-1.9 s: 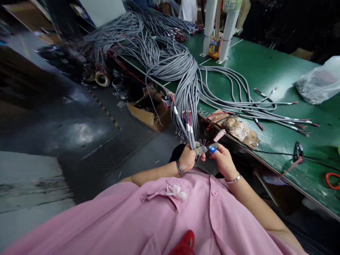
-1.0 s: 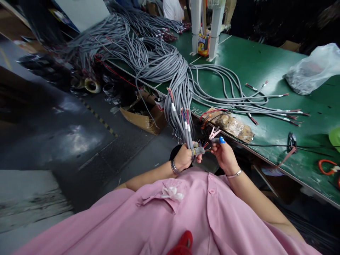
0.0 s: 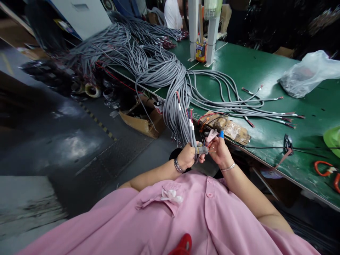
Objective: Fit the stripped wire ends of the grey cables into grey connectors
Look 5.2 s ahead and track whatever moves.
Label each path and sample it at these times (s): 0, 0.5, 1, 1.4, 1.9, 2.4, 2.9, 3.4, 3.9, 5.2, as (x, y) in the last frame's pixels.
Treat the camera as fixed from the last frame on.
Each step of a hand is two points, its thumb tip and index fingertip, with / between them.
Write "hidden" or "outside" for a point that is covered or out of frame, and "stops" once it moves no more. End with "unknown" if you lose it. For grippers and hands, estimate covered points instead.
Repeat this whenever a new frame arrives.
bunch of grey cables: (192, 135) (190, 134) (191, 134) (189, 137) (189, 137) (189, 138) (187, 137) (188, 137) (185, 138) (188, 136)
left hand: (207, 149)/(203, 151) (204, 145)/(203, 149) (206, 147)/(202, 149) (205, 149)/(202, 152) (206, 145)/(202, 150) (206, 148)/(203, 152) (204, 146)/(202, 151) (204, 146)/(202, 150) (202, 145)/(200, 149) (204, 143)/(200, 145)
right hand: (223, 132)/(211, 138) (218, 133)/(211, 138) (219, 131)/(211, 136) (218, 133)/(212, 137) (218, 132)/(210, 136) (219, 132)/(212, 136) (217, 133)/(211, 135) (219, 132)/(211, 136) (216, 134)/(210, 137) (215, 133)/(212, 136)

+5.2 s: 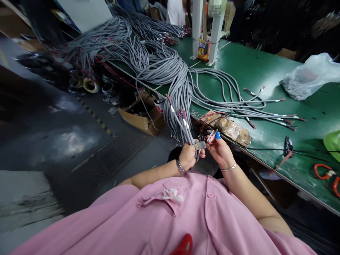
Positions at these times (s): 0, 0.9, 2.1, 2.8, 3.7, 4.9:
left hand: (205, 143)/(201, 145) (202, 147)/(200, 151) (204, 150)/(199, 154) (201, 148)/(198, 153) (200, 146)/(198, 149) (201, 148)/(197, 152)
right hand: (217, 133)/(213, 136) (220, 133)/(213, 137) (214, 142)/(215, 145) (205, 149)/(206, 151) (221, 137)/(213, 141) (218, 139)/(207, 146)

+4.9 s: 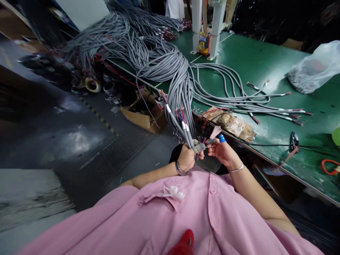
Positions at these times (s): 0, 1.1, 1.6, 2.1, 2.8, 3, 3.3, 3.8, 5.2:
bunch of grey cables: (188, 137) (188, 138) (193, 134) (194, 136) (193, 133) (191, 133) (194, 133) (191, 137) (186, 141)
left hand: (204, 145)/(200, 150) (205, 144)/(201, 147) (210, 140)/(206, 145) (209, 142)/(205, 148) (208, 139)/(202, 143) (207, 138)/(201, 142) (209, 139)/(203, 142) (207, 143)/(201, 147) (205, 149)/(205, 145)
right hand: (221, 136)/(210, 143) (222, 133)/(213, 138) (224, 129)/(215, 135) (226, 129)/(215, 133) (220, 130)/(215, 133) (220, 130)/(215, 132) (220, 129)/(215, 132) (226, 131)/(215, 134) (219, 133)/(213, 138)

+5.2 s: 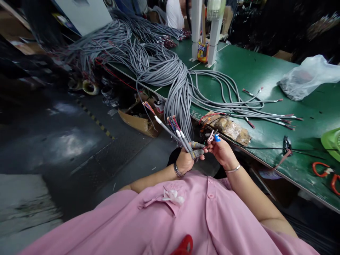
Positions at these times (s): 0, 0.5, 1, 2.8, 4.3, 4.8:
bunch of grey cables: (185, 144) (188, 141) (184, 144) (186, 152) (155, 151) (176, 161)
single grey cable: hidden hidden hidden hidden (217, 163) (191, 150)
left hand: (203, 152)/(203, 148) (207, 148)/(207, 145) (201, 151)/(201, 148) (198, 170)/(203, 156) (169, 155)/(174, 158) (193, 163)/(195, 162)
right hand: (216, 136)/(211, 141) (219, 131)/(213, 138) (224, 136)/(216, 141) (203, 176)/(205, 175) (218, 164)/(214, 160) (199, 161)/(195, 153)

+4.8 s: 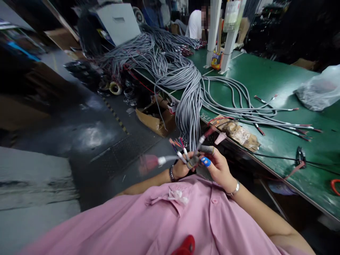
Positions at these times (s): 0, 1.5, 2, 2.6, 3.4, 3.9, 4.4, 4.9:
bunch of grey cables: (183, 157) (166, 148) (158, 142) (130, 131) (167, 148) (174, 154) (193, 148) (197, 159)
single grey cable: (198, 149) (184, 159) (187, 158) (200, 170) (207, 179) (216, 163) (202, 161) (206, 156)
left hand: (199, 162)/(201, 162) (168, 140)/(182, 141) (161, 134)/(168, 137) (139, 128)/(139, 134) (181, 154)/(188, 154) (185, 153)/(189, 156) (207, 150)/(207, 150) (208, 165)/(205, 165)
right hand: (205, 160)/(202, 152) (193, 160)/(194, 149) (194, 161)/(196, 156) (210, 168)/(209, 168) (216, 176)/(213, 169) (210, 166)/(205, 165) (201, 168)/(201, 169) (209, 158)/(210, 158)

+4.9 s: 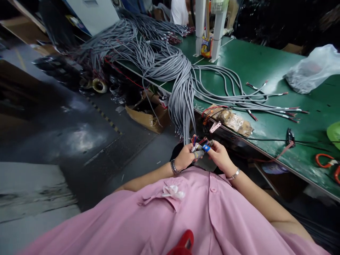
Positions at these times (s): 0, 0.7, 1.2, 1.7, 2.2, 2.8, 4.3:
bunch of grey cables: (194, 149) (193, 142) (198, 145) (194, 144) (193, 144) (190, 143) (200, 136)
single grey cable: (202, 145) (204, 141) (205, 142) (202, 141) (200, 141) (194, 141) hidden
left hand: (205, 153)/(202, 154) (204, 143)/(202, 147) (208, 150)/(204, 155) (206, 145)/(204, 149) (205, 146)/(203, 149) (200, 143)/(199, 148) (207, 139)/(207, 143)
right hand: (205, 147)/(207, 147) (208, 143)/(209, 146) (206, 143)/(206, 145) (208, 141)/(210, 144) (206, 142)/(208, 145) (205, 142)/(205, 144) (224, 123)/(214, 129)

